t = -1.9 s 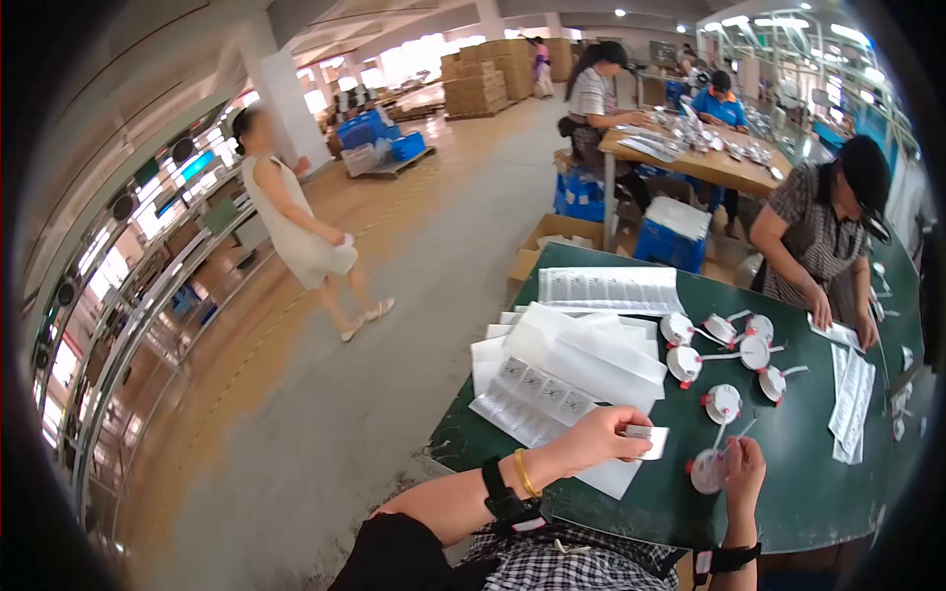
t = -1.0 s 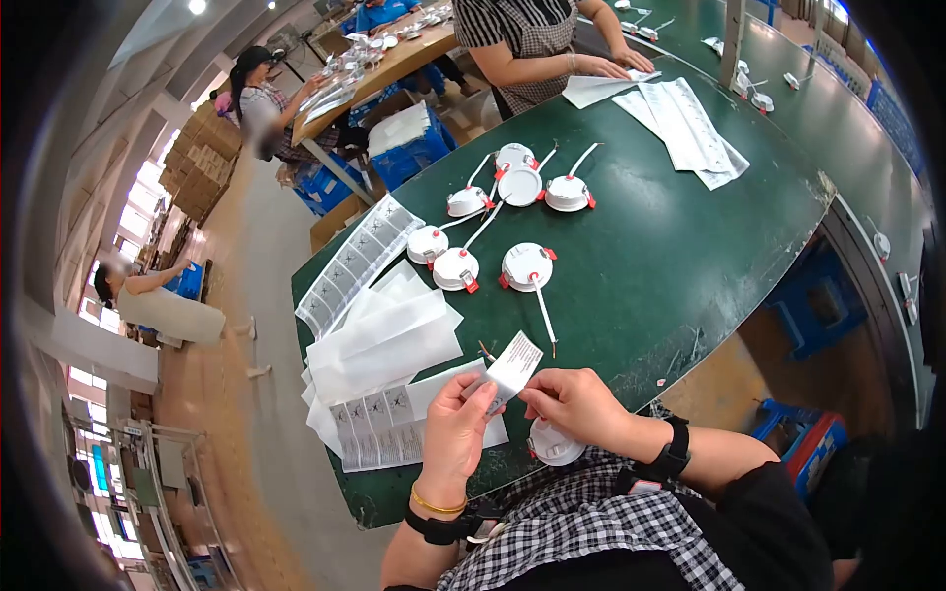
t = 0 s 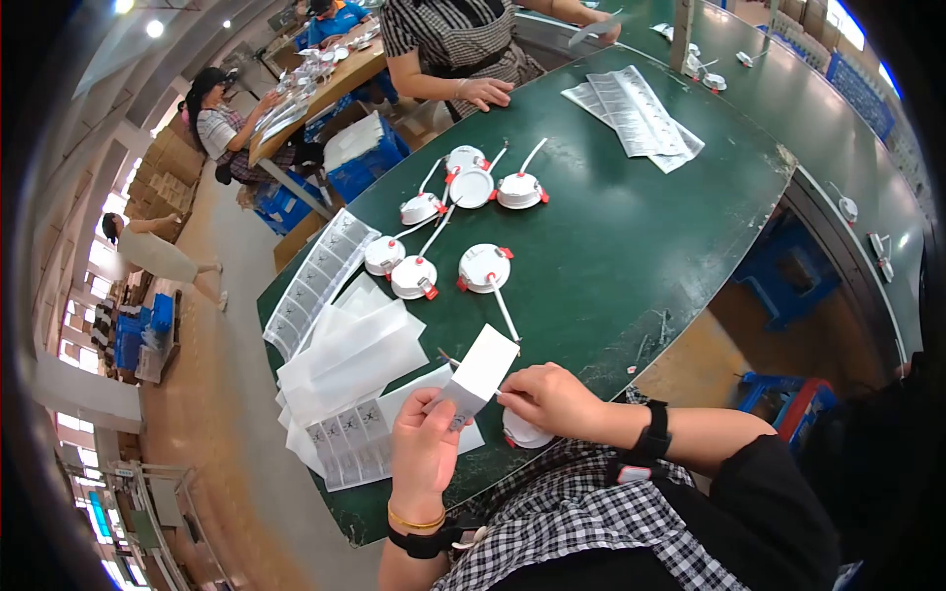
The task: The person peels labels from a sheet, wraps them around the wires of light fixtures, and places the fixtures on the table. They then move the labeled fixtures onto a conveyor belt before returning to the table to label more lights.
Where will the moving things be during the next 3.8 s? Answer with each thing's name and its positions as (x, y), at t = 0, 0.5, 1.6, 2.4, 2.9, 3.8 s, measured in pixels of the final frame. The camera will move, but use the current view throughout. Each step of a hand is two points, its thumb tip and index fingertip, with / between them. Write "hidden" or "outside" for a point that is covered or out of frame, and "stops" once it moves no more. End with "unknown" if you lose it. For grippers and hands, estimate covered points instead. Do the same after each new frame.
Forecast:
silver printed label: (479, 374) (475, 374) (477, 372) (476, 371) (476, 372) (500, 379)
left hand: (445, 404)/(443, 392) (449, 395)/(447, 385) (453, 390)/(455, 382) (455, 388)/(453, 379) (453, 390)/(456, 382) (462, 412)/(462, 402)
right hand: (504, 402)/(505, 398) (501, 402)/(505, 400) (501, 402)/(506, 399) (502, 400)/(507, 399) (496, 406)/(502, 391) (532, 380)/(531, 372)

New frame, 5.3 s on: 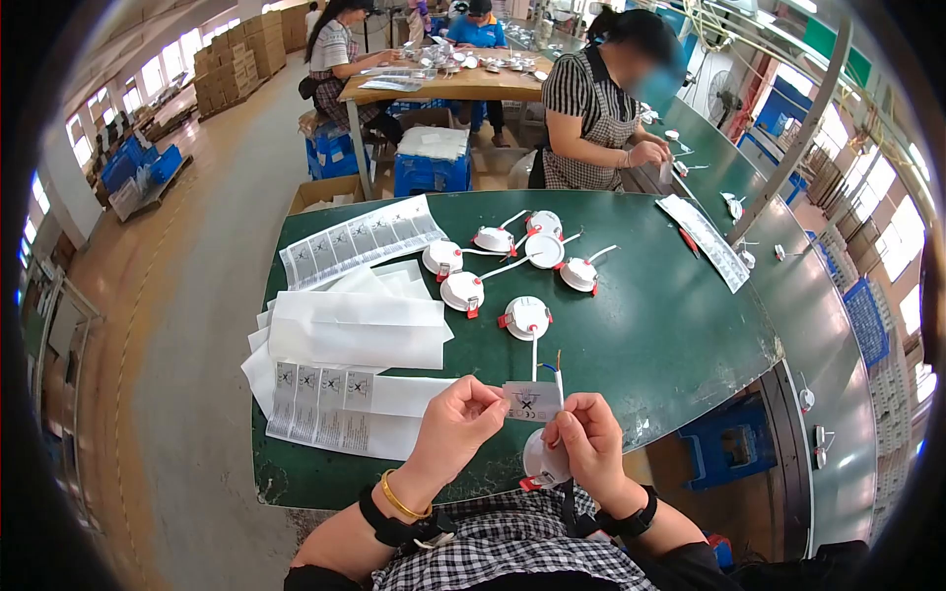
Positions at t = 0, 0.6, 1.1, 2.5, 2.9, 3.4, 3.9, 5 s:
white round light fixture with red clips: (547, 458) (536, 458) (536, 453) (540, 453) (546, 452) (717, 317) (765, 271) (765, 271)
silver printed label: (532, 400) (523, 393) (527, 391) (538, 386) (545, 382) (746, 297) hidden (782, 286)
white round light fixture with red clips: (578, 275) (578, 275) (578, 275) (578, 275) (578, 275) (578, 275) (577, 275) (581, 398)
left hand: (506, 407)/(497, 407) (497, 396)/(491, 401) (504, 397)/(495, 401) (544, 378)/(550, 379) (550, 382)/(554, 386) (480, 389)/(490, 398) (468, 411)/(483, 419) (574, 415)/(581, 396)
right hand: (561, 418)/(560, 411) (555, 404)/(549, 404) (555, 401)/(549, 402) (562, 397)/(553, 402) (570, 396)/(563, 401) (742, 327)/(745, 323) (591, 253)/(591, 265) (580, 386)/(576, 356)

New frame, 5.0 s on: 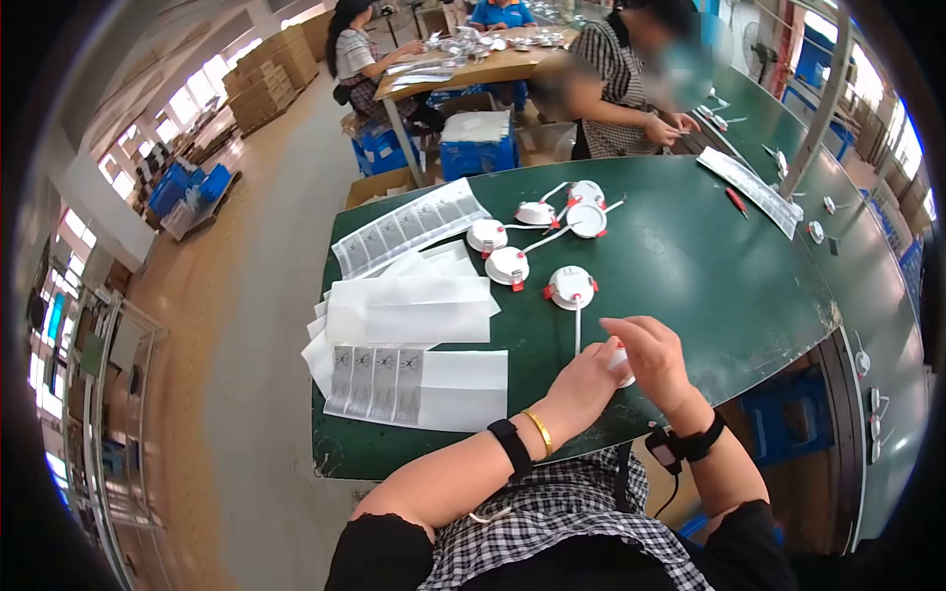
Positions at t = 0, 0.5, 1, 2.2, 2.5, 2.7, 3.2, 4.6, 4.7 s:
white round light fixture with red clips: (621, 365) (609, 353) (609, 353) (617, 352) (611, 396) (592, 432) (578, 436) stops
silver printed label: (408, 387) (408, 387) (409, 389) (544, 359) (562, 340) (587, 345) (563, 356) stops
left hand: (617, 383)/(624, 364) (409, 352)/(415, 342) (406, 360)/(410, 358) (524, 366)/(520, 343) (555, 347)/(548, 329) (567, 351)/(560, 332) (552, 362)/(545, 349) stops
right hand: (617, 353)/(610, 320) (456, 406)/(448, 380) (442, 402)/(437, 373) (633, 315)/(634, 309) (611, 351)/(606, 353) (586, 387)/(580, 392) (573, 387)/(568, 397) stops

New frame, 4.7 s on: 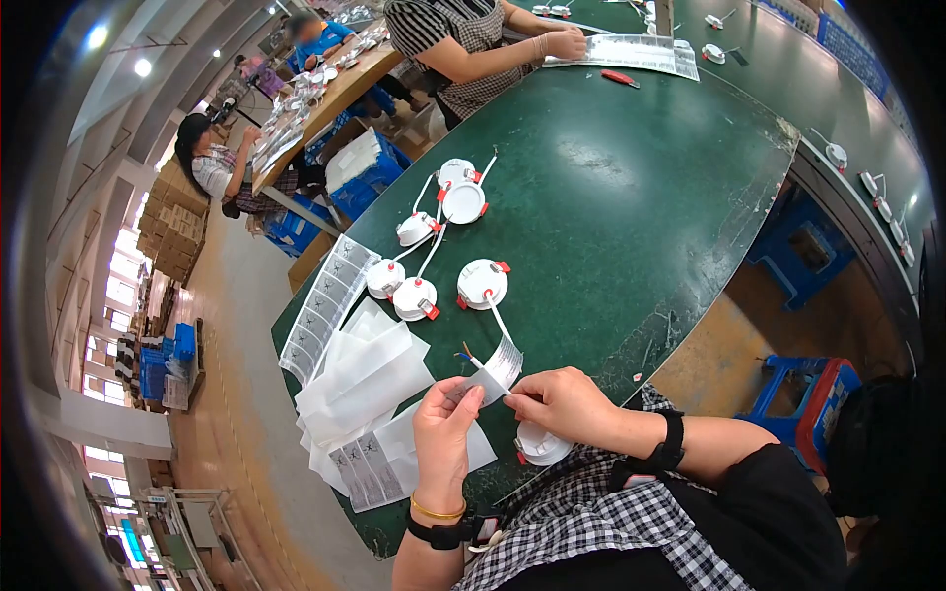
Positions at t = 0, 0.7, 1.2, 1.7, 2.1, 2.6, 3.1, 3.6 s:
white round light fixture with red clips: (544, 440) (543, 420) (542, 418) (558, 421) (556, 421) (543, 424) (535, 415) (530, 391)
silver printed label: (495, 374) (493, 369) (481, 378) (496, 384) (494, 387) (485, 389) (476, 371) (476, 336)
left hand: (477, 390)/(468, 378) (475, 388)/(469, 378) (476, 398)/(461, 379) (474, 410)/(472, 403) (468, 406)/(472, 405) (467, 406)/(466, 404) (461, 388)/(458, 389) (462, 349)/(463, 349)
right hand: (510, 401)/(518, 406) (517, 401)/(524, 387) (508, 391)/(511, 376) (533, 387)/(531, 382) (533, 388)/(533, 384) (523, 393)/(522, 386) (513, 368)/(513, 368) (508, 337)/(509, 341)

